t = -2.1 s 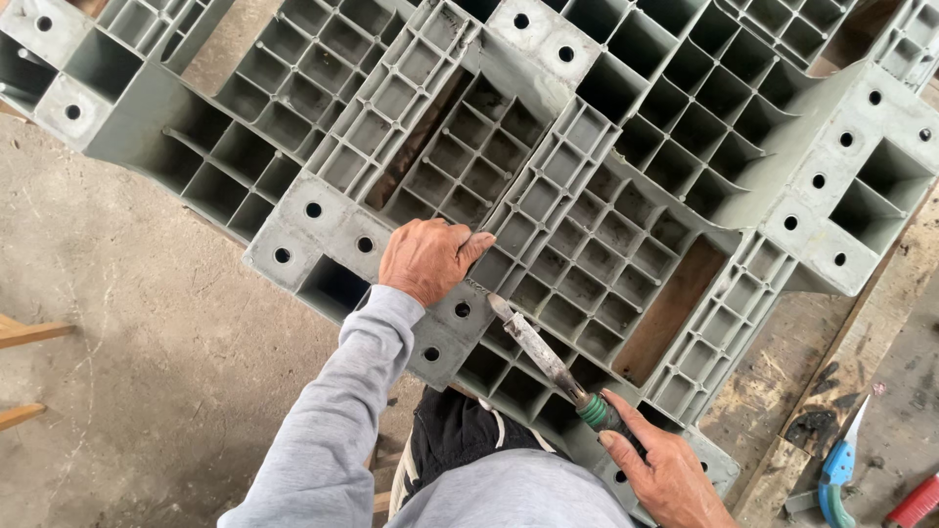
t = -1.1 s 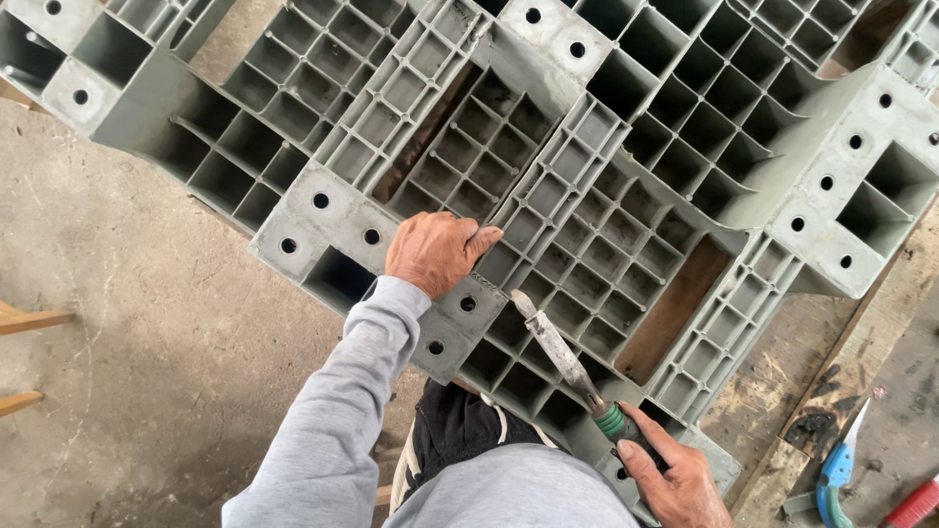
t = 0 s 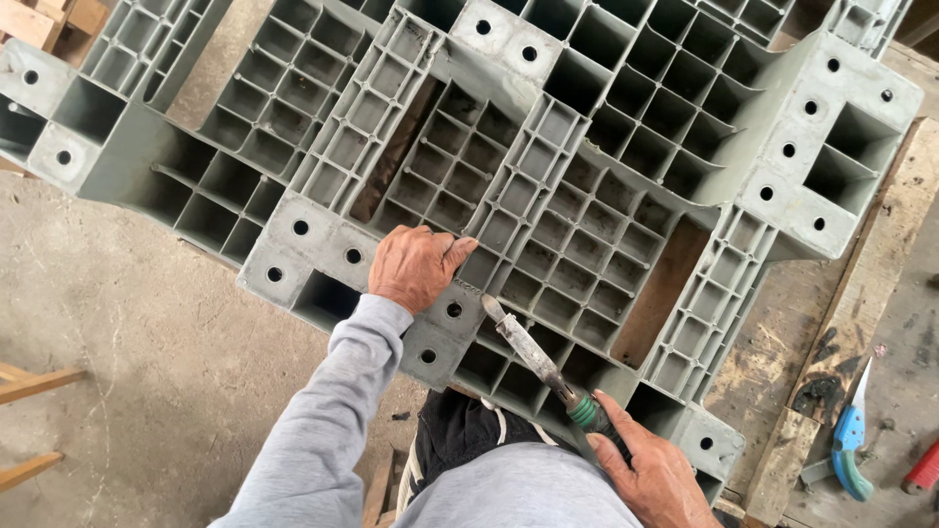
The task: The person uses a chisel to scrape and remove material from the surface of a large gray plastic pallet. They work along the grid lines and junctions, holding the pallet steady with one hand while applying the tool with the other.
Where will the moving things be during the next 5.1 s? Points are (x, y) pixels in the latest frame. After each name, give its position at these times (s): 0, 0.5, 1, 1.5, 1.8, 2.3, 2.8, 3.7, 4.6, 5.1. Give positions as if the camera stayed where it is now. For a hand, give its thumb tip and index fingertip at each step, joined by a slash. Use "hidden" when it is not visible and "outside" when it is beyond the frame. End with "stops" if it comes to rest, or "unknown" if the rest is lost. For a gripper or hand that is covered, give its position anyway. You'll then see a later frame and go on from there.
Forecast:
green-handled chisel-tip soldering iron: (565, 393) (546, 403) (511, 421) (498, 433) (512, 445) (522, 434) (563, 389) (578, 377) (580, 392) (560, 419)
left hand: (475, 244)/(435, 264) (470, 238)/(427, 260) (462, 245)/(421, 264) (488, 234)/(455, 244) (490, 232)/(453, 242) (487, 230)/(453, 244) (490, 224)/(454, 243) (487, 231)/(456, 248) stops
right hand: (593, 440)/(599, 392) (568, 452)/(581, 399) (516, 469)/(545, 422) (497, 485)/(530, 444) (513, 497)/(543, 464) (526, 486)/(555, 448) (587, 431)/(599, 382) (608, 416)/(611, 363) (606, 430)/(616, 395) (579, 468)/(595, 429)

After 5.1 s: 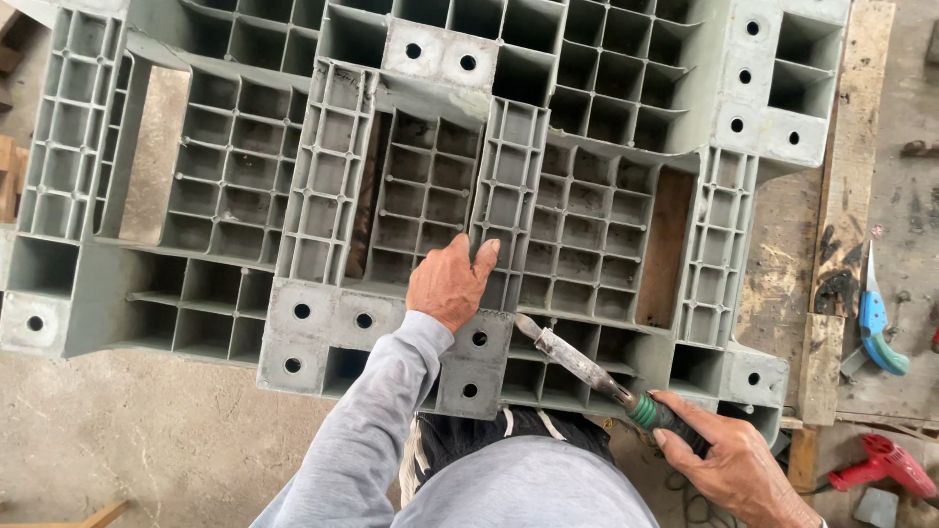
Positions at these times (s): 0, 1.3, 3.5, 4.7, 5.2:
green-handled chisel-tip soldering iron: (621, 395) (636, 358) (605, 365) (603, 383) (603, 409)
left hand: (496, 243)/(465, 272) (497, 240)/(464, 267) outside/(818, 526) (466, 261)/(442, 294) (491, 274)/(432, 238)
right hand: (656, 436)/(657, 393) (682, 393)/(660, 338) (642, 410)/(630, 372) (636, 419)/(630, 385) (644, 432)/(614, 442)

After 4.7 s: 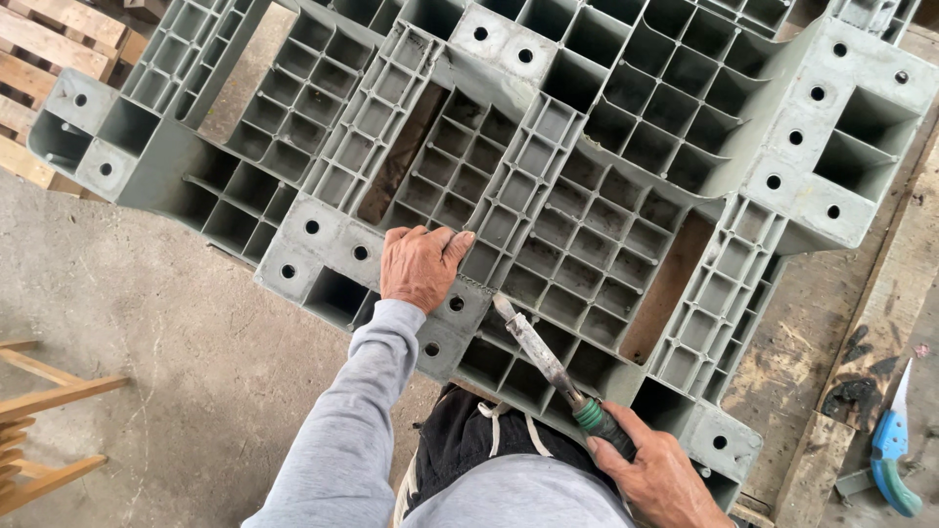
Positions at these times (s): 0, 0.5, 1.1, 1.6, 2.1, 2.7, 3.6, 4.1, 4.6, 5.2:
green-handled chisel-tip soldering iron: (572, 397) (566, 425) (525, 435) (534, 422) (560, 398) (572, 383) (566, 395) (570, 393) stops
left hand: (473, 234)/(446, 260) (490, 251)/(453, 207) (522, 260)/(476, 170) (518, 267)/(475, 182) (477, 231)/(443, 257) (491, 245)/(439, 264) stops
right hand: (590, 441)/(600, 411) (596, 459)/(567, 462) (549, 469)/(510, 471) (561, 451)/(525, 460) (590, 421)/(563, 449) (601, 401)/(589, 437) (593, 416)/(568, 444) (599, 407)/(580, 443) (603, 408)/(583, 444) (603, 415)/(583, 448)

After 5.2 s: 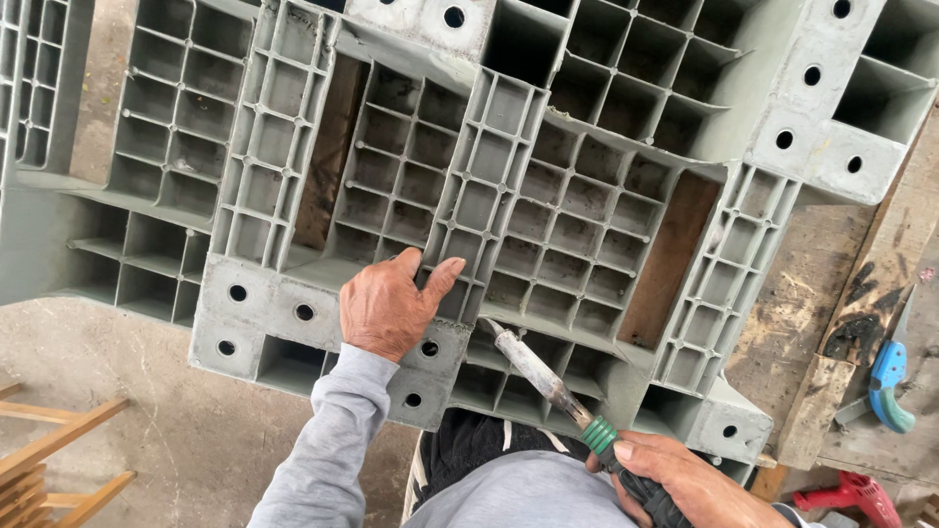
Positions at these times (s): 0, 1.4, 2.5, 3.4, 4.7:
right hand: (618, 444)/(598, 469) (609, 444)/(587, 478) (618, 443)/(601, 476) (615, 444)/(600, 480) (612, 460)/(587, 486)

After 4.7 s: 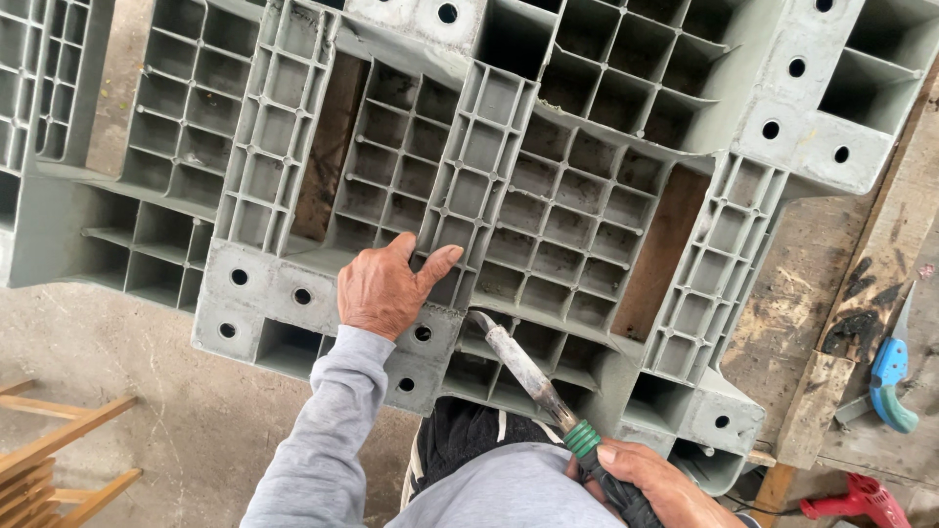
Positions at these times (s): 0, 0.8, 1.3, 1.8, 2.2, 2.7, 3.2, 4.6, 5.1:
green-handled chisel-tip soldering iron: (568, 422) (563, 423) (555, 422) (527, 439) (491, 446) (460, 452) (491, 451) (530, 464) (509, 443)
left hand: (458, 255)/(403, 280) (460, 253)/(404, 276) (456, 238)/(398, 261) (461, 239)/(410, 247) (451, 242)/(411, 249) (453, 238)/(408, 241) (448, 229)/(396, 244) (439, 221)/(403, 244) (432, 221)/(403, 243)
right hand: (603, 448)/(579, 476) (592, 447)/(574, 479) (585, 455)/(555, 462) (552, 475)/(518, 480) (505, 486)/(473, 489) (466, 495)/(436, 488) (508, 490)/(472, 489) (506, 526)/(524, 478) (507, 499)/(539, 451)

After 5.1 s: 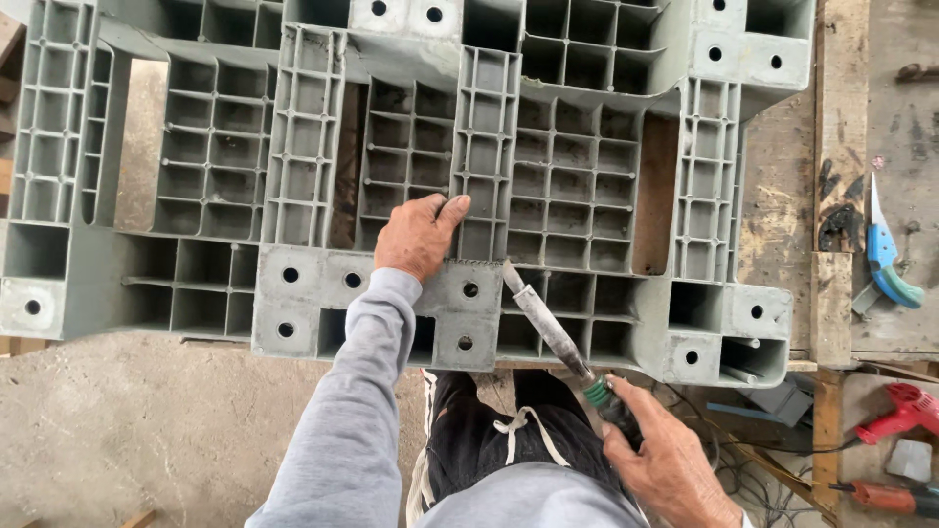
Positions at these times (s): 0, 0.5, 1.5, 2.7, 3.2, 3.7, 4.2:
green-handled chisel-tip soldering iron: (587, 378) (594, 354) (596, 312) (576, 315) (576, 308) (585, 297) (574, 298)
left hand: (469, 195)/(443, 231) (461, 202)/(450, 225) (463, 216)/(449, 230) (463, 217)/(454, 228) (441, 205)/(437, 212) (424, 261)/(416, 253) (425, 254)/(420, 255)
right hand: (604, 428)/(616, 376) (619, 414)/(620, 349) (633, 369)/(616, 292) (619, 368)/(594, 292) (620, 359)/(598, 287) (636, 341)/(610, 274) (620, 348)/(593, 274)

